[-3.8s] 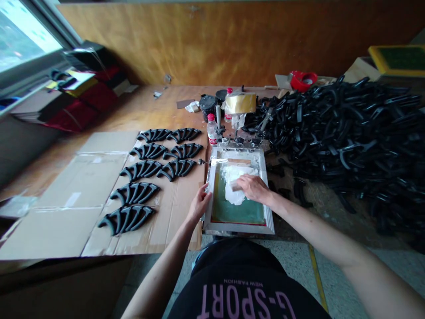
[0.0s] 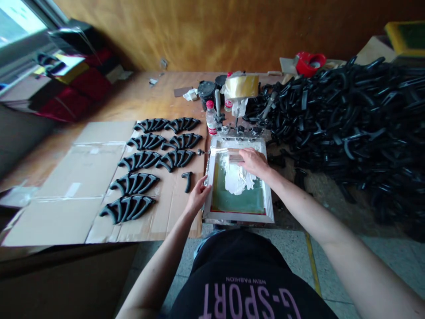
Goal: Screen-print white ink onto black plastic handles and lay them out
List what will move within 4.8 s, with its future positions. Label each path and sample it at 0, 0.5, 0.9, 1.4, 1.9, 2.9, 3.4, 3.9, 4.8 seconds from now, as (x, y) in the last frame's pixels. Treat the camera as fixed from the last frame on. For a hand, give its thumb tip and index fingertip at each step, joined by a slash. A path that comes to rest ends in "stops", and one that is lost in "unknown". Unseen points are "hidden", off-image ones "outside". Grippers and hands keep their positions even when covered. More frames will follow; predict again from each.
screen printing frame: (238, 180) (238, 181) (239, 181) (247, 174) (248, 171) (238, 180) (241, 182) (266, 127) (266, 127)
small squeegee block: (236, 156) (249, 182) (244, 176) (244, 135) (244, 135) (244, 183) (237, 147) (237, 147) hidden
black plastic handle: hidden hidden hidden hidden hidden hidden hidden (240, 179) (180, 181)
black plastic handle: (287, 187) (287, 187) (287, 187) (287, 187) (287, 187) (287, 187) (287, 187) (287, 187) (253, 175)
left hand: (212, 186)/(208, 177) (211, 186)/(209, 179) (211, 186)/(208, 179) (195, 159)/(204, 161) (196, 155)/(205, 158) (211, 182)/(209, 176) (205, 173)/(206, 169) (202, 146)/(211, 148) (195, 161)/(192, 165)
right hand: (239, 163)/(238, 156) (250, 182)/(248, 183) (245, 179)/(240, 175) (277, 135)/(277, 129) (277, 152)/(274, 152) (244, 184)/(242, 187) (238, 149)/(237, 135) (247, 179)/(250, 179) (258, 178)/(253, 173)

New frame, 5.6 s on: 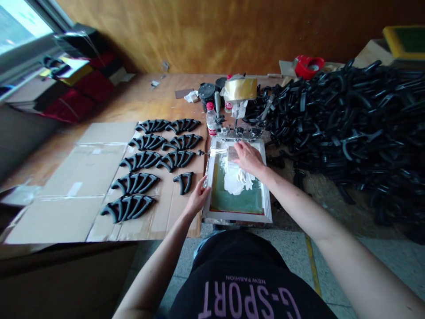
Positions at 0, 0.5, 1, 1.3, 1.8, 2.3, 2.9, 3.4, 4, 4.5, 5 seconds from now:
screen printing frame: (237, 181) (239, 181) (241, 181) (263, 124) (266, 130) (266, 130) (250, 156) (238, 181) (238, 181) (249, 158) (271, 127)
small squeegee block: (234, 153) (239, 182) (240, 111) (240, 111) (240, 111) (240, 111) (240, 111) (235, 157) (240, 192) (234, 116) (234, 116)
black plastic handle: hidden hidden hidden (239, 180) (181, 181) (173, 185) stops
black plastic handle: hidden hidden hidden hidden hidden (296, 173) (236, 181) hidden hidden (238, 183) (215, 191)
right hand: (234, 160)/(234, 150) (243, 184)/(240, 187) (252, 138)/(253, 126) (248, 177)/(254, 176) (273, 177)/(267, 176) (290, 173)/(294, 168) (247, 181)/(241, 177) (236, 165)/(235, 164) (241, 189)/(238, 191) (274, 141)/(273, 145) (233, 192)/(231, 194)

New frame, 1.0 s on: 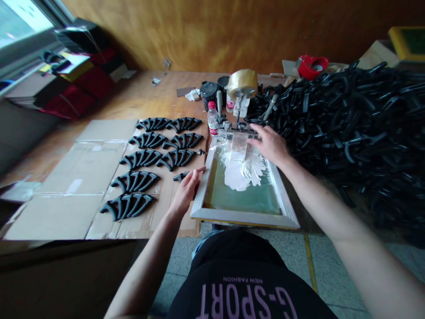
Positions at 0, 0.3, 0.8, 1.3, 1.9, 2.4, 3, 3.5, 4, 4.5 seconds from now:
screen printing frame: (242, 182) (267, 125) (269, 131) (269, 131) (252, 157) (239, 181) (239, 182) (251, 159) (274, 128) (274, 128)
small squeegee block: (239, 146) (239, 146) (239, 146) (239, 146) (239, 146) (236, 157) (241, 193) (238, 117) stops
black plastic handle: hidden (239, 180) (181, 180) (174, 184) stops
black plastic handle: hidden hidden hidden (297, 174) (237, 182) hidden hidden (239, 185) (216, 191) (167, 189)
left hand: (198, 171)/(205, 170) (183, 126)/(203, 128) (196, 184)/(198, 190) (179, 186)/(176, 190) (187, 144)/(206, 148) (211, 185)/(209, 179) (210, 185)/(209, 181) (182, 145)/(202, 147) (223, 189)/(229, 195) (176, 187)/(177, 198)
right hand: (254, 139)/(256, 127) (249, 178)/(255, 177) (274, 178)/(268, 178) (291, 175)/(295, 170) (248, 182)/(242, 178) (237, 166)/(236, 164) (242, 189)/(239, 192) (276, 142)/(275, 146) (233, 193)/(231, 195) (306, 192)/(305, 190)

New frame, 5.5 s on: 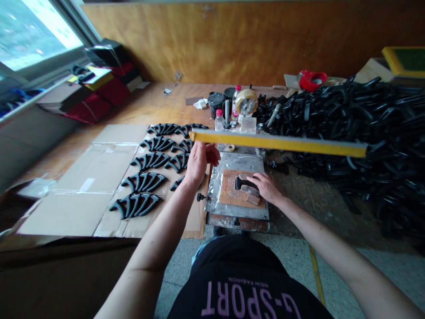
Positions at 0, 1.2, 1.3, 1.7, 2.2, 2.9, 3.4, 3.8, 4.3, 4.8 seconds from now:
screen printing frame: (266, 144) (243, 185) (244, 185) (270, 141) (273, 140) (273, 140) (253, 175) (243, 186) (243, 187) (250, 182)
small squeegee block: (248, 125) (245, 182) (241, 160) (246, 122) (246, 122) (246, 122) (246, 122) (240, 159) (242, 187) (251, 122)
black plastic handle: (246, 183) hidden hidden (246, 185) (214, 192) (175, 186) (173, 191) stops
left hand: (197, 135)/(216, 143) (216, 188)/(214, 182) (215, 186)/(212, 178) (197, 131)/(213, 133) (217, 190)/(221, 196) (187, 177)/(186, 187) (201, 155)/(215, 160) (217, 187)/(213, 179) (217, 187)/(214, 181) (204, 161)/(214, 167)
right hand: (257, 182)/(250, 178) (244, 185)/(239, 184) (241, 169)/(235, 159) (263, 168)/(266, 170) (246, 182)/(246, 185) (268, 175)/(264, 167) unknown

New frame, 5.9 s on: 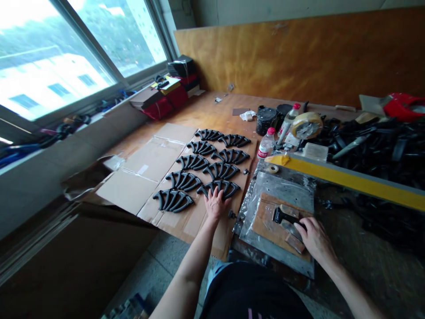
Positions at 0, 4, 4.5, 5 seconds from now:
screen printing frame: (339, 180) (339, 180) (339, 180) (291, 222)
black plastic handle: (286, 217) (216, 209) (218, 210) (220, 211)
black plastic handle: hidden (300, 228) (292, 223) hidden
left hand: (229, 199)/(223, 191) (217, 210)/(210, 216) (257, 163)/(264, 166) (259, 210)/(256, 202)
right hand: (296, 224)/(298, 226) (298, 227)/(298, 225) (274, 230)/(273, 210) (347, 221)/(338, 212)

